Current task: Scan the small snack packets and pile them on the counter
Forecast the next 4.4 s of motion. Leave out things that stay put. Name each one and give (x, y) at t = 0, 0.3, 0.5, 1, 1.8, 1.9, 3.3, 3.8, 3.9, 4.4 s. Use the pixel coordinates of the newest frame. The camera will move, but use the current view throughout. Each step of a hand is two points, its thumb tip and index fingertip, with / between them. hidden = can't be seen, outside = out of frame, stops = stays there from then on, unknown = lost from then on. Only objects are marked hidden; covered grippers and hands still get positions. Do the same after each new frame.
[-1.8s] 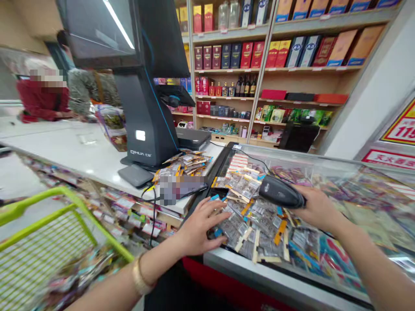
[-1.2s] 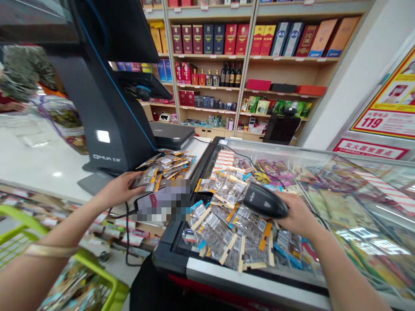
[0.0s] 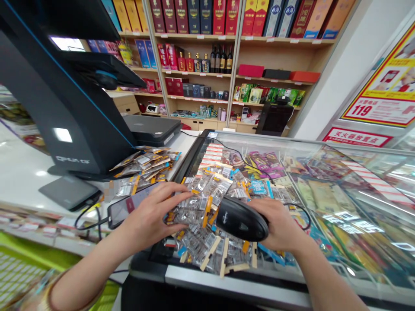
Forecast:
black handheld barcode scanner: (241, 219) (241, 222) (244, 217) (246, 217) (247, 218) (248, 218) (253, 189) (253, 189) (253, 190) (252, 194)
orange-edged snack packet: (195, 210) (194, 216) (195, 223) stops
orange-edged snack packet: hidden hidden hidden (125, 186) (114, 171) (113, 173) (215, 184) stops
left hand: (185, 220)/(194, 197) (186, 229)/(195, 203) (189, 238)/(200, 210) (144, 192)/(145, 176) (120, 181)/(113, 176) (125, 181)/(120, 173) (221, 200)/(221, 179) (189, 163)/(189, 154) (172, 150)/(170, 144) (173, 152)/(170, 148)
right hand: (251, 228)/(242, 217) (250, 231)/(244, 223) (254, 226)/(245, 218) (256, 223)/(243, 213) (255, 223)/(243, 213) (255, 223)/(244, 212) (258, 201)/(255, 191) (258, 200)/(254, 191) (258, 201)/(254, 192) (256, 203)/(252, 196)

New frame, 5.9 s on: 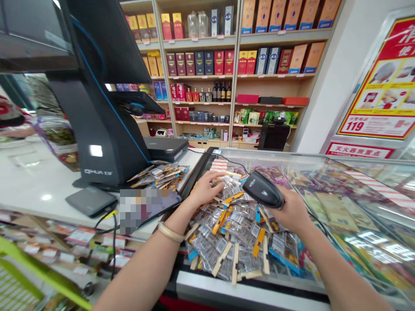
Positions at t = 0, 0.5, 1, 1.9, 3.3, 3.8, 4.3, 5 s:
orange-edged snack packet: hidden (162, 171) (175, 160) (226, 166) (243, 197) stops
cream-edged snack packet: hidden hidden hidden hidden (170, 174) (190, 170) (216, 165) (227, 175)
left hand: (223, 182)/(224, 175) (182, 167)/(166, 161) (195, 164)/(189, 157) (217, 174)/(210, 170) (178, 173)/(168, 171) unknown
right hand: (266, 201)/(262, 189) (266, 202)/(263, 196) (264, 203)/(263, 199) (265, 199)/(262, 190) stops

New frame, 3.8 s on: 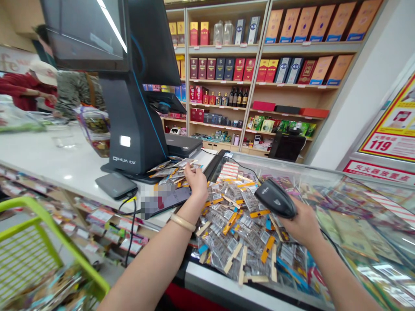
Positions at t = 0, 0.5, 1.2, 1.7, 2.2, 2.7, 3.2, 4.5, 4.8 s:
cream-edged snack packet: (205, 169) (232, 167) (243, 178) (243, 233) stops
orange-edged snack packet: hidden hidden hidden hidden (194, 168) (195, 162) (212, 169) (223, 162) (234, 168)

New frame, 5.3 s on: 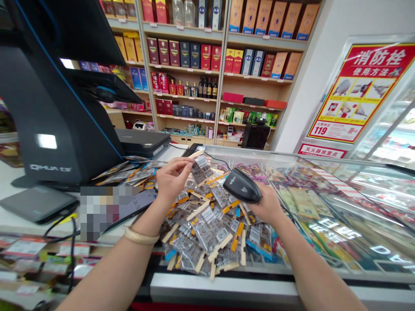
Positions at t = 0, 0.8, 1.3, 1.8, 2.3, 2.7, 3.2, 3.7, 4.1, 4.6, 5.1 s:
black handheld barcode scanner: (242, 186) (249, 180) (248, 183) stops
orange-edged snack packet: (202, 168) (224, 193) hidden hidden hidden hidden hidden hidden hidden hidden hidden
blue-edged snack packet: hidden hidden hidden (152, 170) (149, 171) (204, 153) (211, 157) (219, 183) stops
blue-edged snack packet: hidden hidden hidden hidden hidden hidden hidden hidden (156, 168) (169, 162) (206, 163)
left hand: (191, 164)/(193, 167) (218, 202)/(217, 192) (230, 210)/(233, 190) (173, 166)/(168, 161) (167, 168)/(164, 164) (203, 173)/(206, 171) (212, 179)/(216, 177) (204, 178)/(209, 175) (170, 165)/(168, 162) (175, 164)/(172, 166) (196, 168)/(191, 164)
right hand: (244, 198)/(242, 190) (249, 193)/(249, 186) (248, 194)/(247, 185) (249, 195)/(247, 186) (249, 196)/(246, 188) (246, 196)/(244, 184) (245, 196)/(242, 187) (248, 195)/(248, 191) (247, 195)/(246, 187) stops

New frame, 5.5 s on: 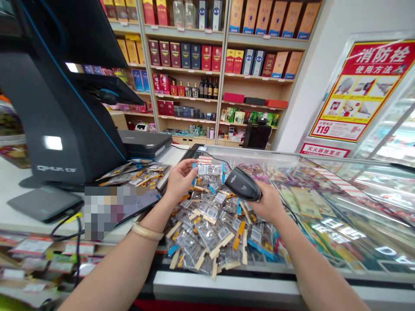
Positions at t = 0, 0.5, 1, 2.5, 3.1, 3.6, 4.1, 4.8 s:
blue-edged snack packet: (209, 173) (216, 183) (215, 191) stops
cream-edged snack packet: hidden hidden (156, 172) (212, 168) (218, 182) stops
orange-edged snack packet: hidden hidden hidden hidden hidden hidden (157, 172) (162, 159)
left hand: (200, 169)/(198, 164) (209, 181)/(208, 173) (170, 167)/(167, 166) (203, 168)/(197, 167) (212, 180)/(213, 174) (169, 169)/(165, 169) (165, 170)/(160, 169) (173, 162)/(171, 162)

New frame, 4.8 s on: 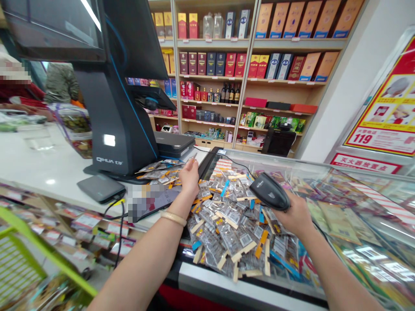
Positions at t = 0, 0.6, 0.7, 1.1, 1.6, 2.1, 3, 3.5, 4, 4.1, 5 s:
black handheld barcode scanner: (269, 192) (267, 194) (265, 194) (265, 193) (280, 188) (279, 188) (277, 190) (276, 191) (274, 190) (274, 191) (261, 196)
orange-edged snack packet: (189, 158) (225, 164) (228, 165) (231, 167) (235, 172) (255, 217) (258, 215) stops
orange-edged snack packet: hidden hidden hidden hidden hidden hidden hidden (175, 174) (216, 160) (217, 161) (224, 166)
left hand: (198, 162)/(196, 162) (223, 171)/(214, 163) (226, 173)/(217, 164) (226, 175)/(222, 165) (226, 170)/(219, 163) (250, 216)/(256, 200) (199, 179)/(190, 174) (191, 181)/(190, 174) (220, 169)/(213, 156) (220, 168)/(215, 159) (218, 165)/(216, 172)
right hand: (272, 203)/(269, 190) (270, 205)/(266, 191) (268, 205)/(264, 192) (265, 205)/(264, 197) (278, 199)/(277, 193) (277, 199)/(277, 188) (276, 200)/(277, 192) (275, 201)/(275, 193) (275, 202)/(274, 193) (275, 202)/(274, 193) (267, 207)/(264, 199)

